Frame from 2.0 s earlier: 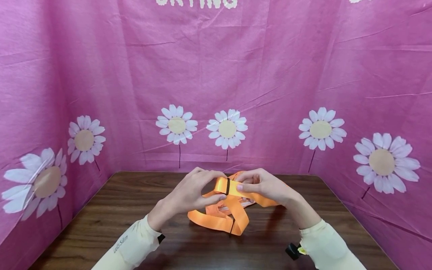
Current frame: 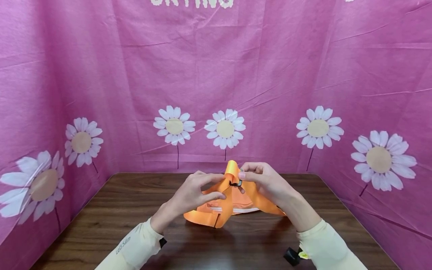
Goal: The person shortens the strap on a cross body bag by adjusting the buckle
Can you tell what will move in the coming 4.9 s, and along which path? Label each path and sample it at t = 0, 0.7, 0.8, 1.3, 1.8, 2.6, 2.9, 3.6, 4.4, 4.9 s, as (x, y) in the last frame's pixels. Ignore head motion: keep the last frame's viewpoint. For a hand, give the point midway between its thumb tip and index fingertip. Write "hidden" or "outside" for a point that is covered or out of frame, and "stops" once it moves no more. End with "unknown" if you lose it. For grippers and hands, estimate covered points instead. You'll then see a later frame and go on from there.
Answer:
right hand: (243, 180) (256, 167) (258, 164) (264, 161) (236, 184) (237, 187) (236, 186) (236, 189) (240, 190) (235, 191)

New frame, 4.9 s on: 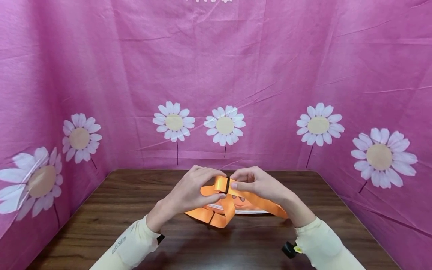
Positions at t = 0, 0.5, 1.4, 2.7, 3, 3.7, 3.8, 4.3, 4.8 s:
left hand: (228, 189) (228, 188) (224, 186) (227, 186) (223, 187) (214, 185) (213, 185) (222, 183) (232, 188)
right hand: (235, 188) (239, 188) (242, 186) (246, 177) (253, 170) (261, 162) (262, 161) (252, 173) (235, 187)

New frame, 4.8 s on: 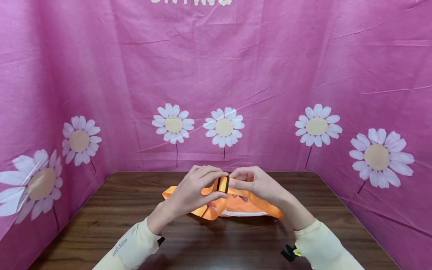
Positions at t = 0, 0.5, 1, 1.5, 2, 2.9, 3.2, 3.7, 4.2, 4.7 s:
orange cross body bag: (234, 204) (233, 203) (232, 203) (230, 200) (229, 204) (226, 203) (226, 203) (220, 196) stops
left hand: (231, 189) (229, 190) (228, 187) (226, 186) (229, 190) (229, 191) (228, 189) (218, 178) (226, 186) (221, 180)
right hand: (234, 188) (237, 189) (236, 187) (239, 186) (233, 189) (234, 190) (237, 189) (244, 182) (236, 183) (240, 182)

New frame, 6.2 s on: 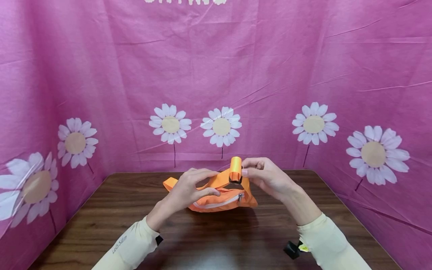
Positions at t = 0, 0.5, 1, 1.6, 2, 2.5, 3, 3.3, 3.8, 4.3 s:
orange cross body bag: (222, 199) (226, 199) (228, 206) (223, 205) (224, 207) (221, 201) (220, 205) (219, 204) stops
left hand: (222, 187) (214, 184) (227, 185) (224, 184) (227, 189) (220, 180) (227, 190) (225, 187) (224, 188) (226, 192)
right hand: (244, 175) (255, 164) (232, 182) (235, 187) (231, 188) (237, 185) (232, 190) (234, 187) (233, 187) (231, 183)

